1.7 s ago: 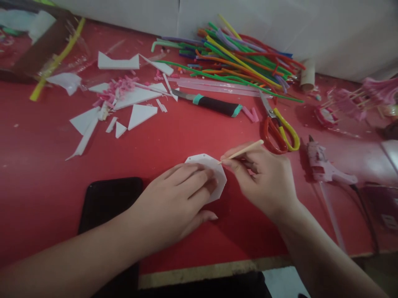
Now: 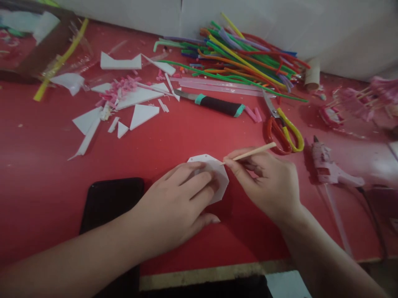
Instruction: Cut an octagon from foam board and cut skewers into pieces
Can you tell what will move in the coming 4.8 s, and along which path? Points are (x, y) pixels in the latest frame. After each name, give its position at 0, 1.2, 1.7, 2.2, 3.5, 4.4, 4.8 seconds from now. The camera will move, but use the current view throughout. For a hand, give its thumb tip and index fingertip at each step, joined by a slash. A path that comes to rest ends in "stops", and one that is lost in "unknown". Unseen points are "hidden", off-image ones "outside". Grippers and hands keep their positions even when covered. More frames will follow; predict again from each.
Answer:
white foam octagon: (208, 179) (202, 169) stops
left hand: (217, 215)/(216, 188) (208, 199)/(212, 173) stops

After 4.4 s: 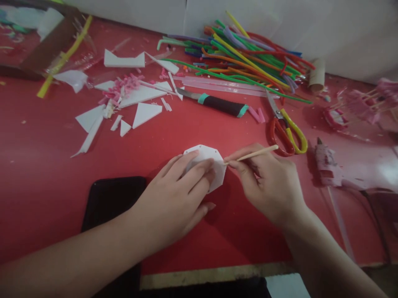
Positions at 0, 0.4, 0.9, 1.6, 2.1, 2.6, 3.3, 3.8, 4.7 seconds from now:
short wooden skewer: (251, 156) (249, 152) (284, 149) (259, 148) (257, 149) (254, 149) (247, 150) (250, 150) (250, 154)
left hand: (210, 199)/(213, 174) (211, 198)/(215, 173) (205, 193)/(211, 171) (222, 221)/(220, 179) (219, 218)/(221, 178) stops
right hand: (235, 161)/(229, 164) (234, 161)/(229, 162) (249, 154)/(246, 150) (239, 156)/(238, 152) (239, 157)/(237, 153) (239, 157)/(234, 156) (235, 156)/(233, 159) (234, 157)/(232, 160) (234, 158)/(228, 160)

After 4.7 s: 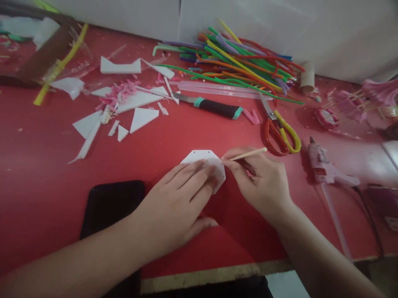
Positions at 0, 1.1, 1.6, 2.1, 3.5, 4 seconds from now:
white foam octagon: (203, 174) (201, 173) (207, 155) (204, 150) (268, 109) (255, 115)
short wooden skewer: (245, 155) (238, 141) (238, 141) (238, 141) (237, 146) (206, 136)
left hand: (216, 219)/(219, 178) (203, 208)/(193, 137) (204, 185)/(180, 123) (193, 153)/(190, 145) (233, 206)/(247, 173) (212, 171)/(211, 141)
right hand: (230, 160)/(224, 162) (220, 193)/(220, 155) (236, 158)/(232, 150) (231, 163)/(227, 163) (291, 131)/(289, 136) (281, 135)/(273, 142)

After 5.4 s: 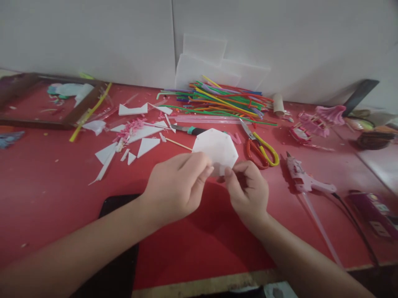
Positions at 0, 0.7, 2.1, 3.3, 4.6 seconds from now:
white foam octagon: (215, 151) (214, 151) (208, 170) (208, 161) (211, 152)
left hand: (205, 167)/(203, 176) (166, 128)/(167, 121) (195, 162)/(189, 168) (190, 159)/(191, 146) (178, 148)/(184, 147)
right hand: (226, 170)/(231, 179) (228, 167)/(228, 175) (228, 163)/(223, 172) (231, 163)/(225, 164) (224, 166)/(225, 164)

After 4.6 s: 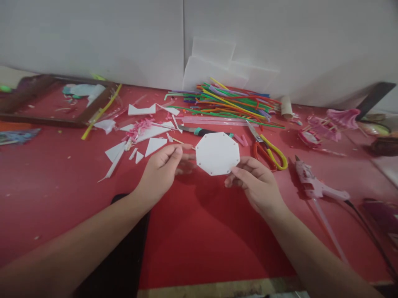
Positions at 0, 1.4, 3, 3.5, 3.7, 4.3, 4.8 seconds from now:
white foam octagon: (218, 153) (211, 162) (270, 134) stops
bunch of long wooden skewers: hidden hidden hidden hidden hidden (203, 141) (180, 152)
clear and red plastic wrapper: hidden hidden hidden hidden hidden (209, 123) (191, 160)
left hand: (185, 148)/(191, 147) (186, 147)/(181, 144) (189, 161)/(193, 167) (191, 160)/(192, 164) (190, 160)/(193, 163) (184, 157)/(190, 148) (183, 156)/(193, 150)

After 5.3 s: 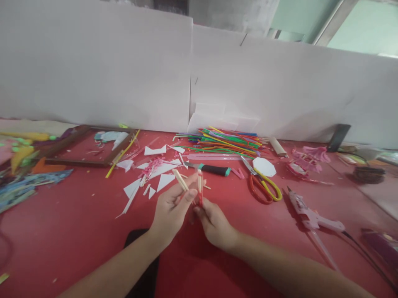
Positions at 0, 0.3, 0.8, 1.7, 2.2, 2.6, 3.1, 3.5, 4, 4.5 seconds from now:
bunch of long wooden skewers: (187, 189) (175, 197) (186, 199) (170, 186) (173, 231) (172, 198) (179, 198) (183, 173) (204, 161) (209, 159)
clear and red plastic wrapper: (200, 197) (192, 203) (202, 205) (217, 212) (208, 191) (219, 155) (179, 152) stops
pile of white foam and pink scraps: (153, 175) (153, 175) (153, 175) (153, 175) (153, 175) (153, 175) (153, 175) (153, 175) (158, 167) (159, 159)
left hand: (196, 189)/(201, 185) (168, 182)/(185, 171) (177, 173)/(185, 170) (141, 156)/(147, 154) (174, 167)/(179, 169) (151, 158)/(158, 159) (156, 163)/(161, 161) (153, 162)/(157, 163) (175, 180)/(172, 167) (186, 170)/(192, 162)
right hand: (194, 206)/(194, 218) (191, 214)/(191, 220) (201, 212)/(213, 231) (221, 218)/(234, 235) (214, 197)/(219, 216) (215, 163)/(218, 170) (168, 163)/(179, 165) (192, 181)/(193, 187) (212, 173)/(213, 169) (214, 170)/(216, 166)

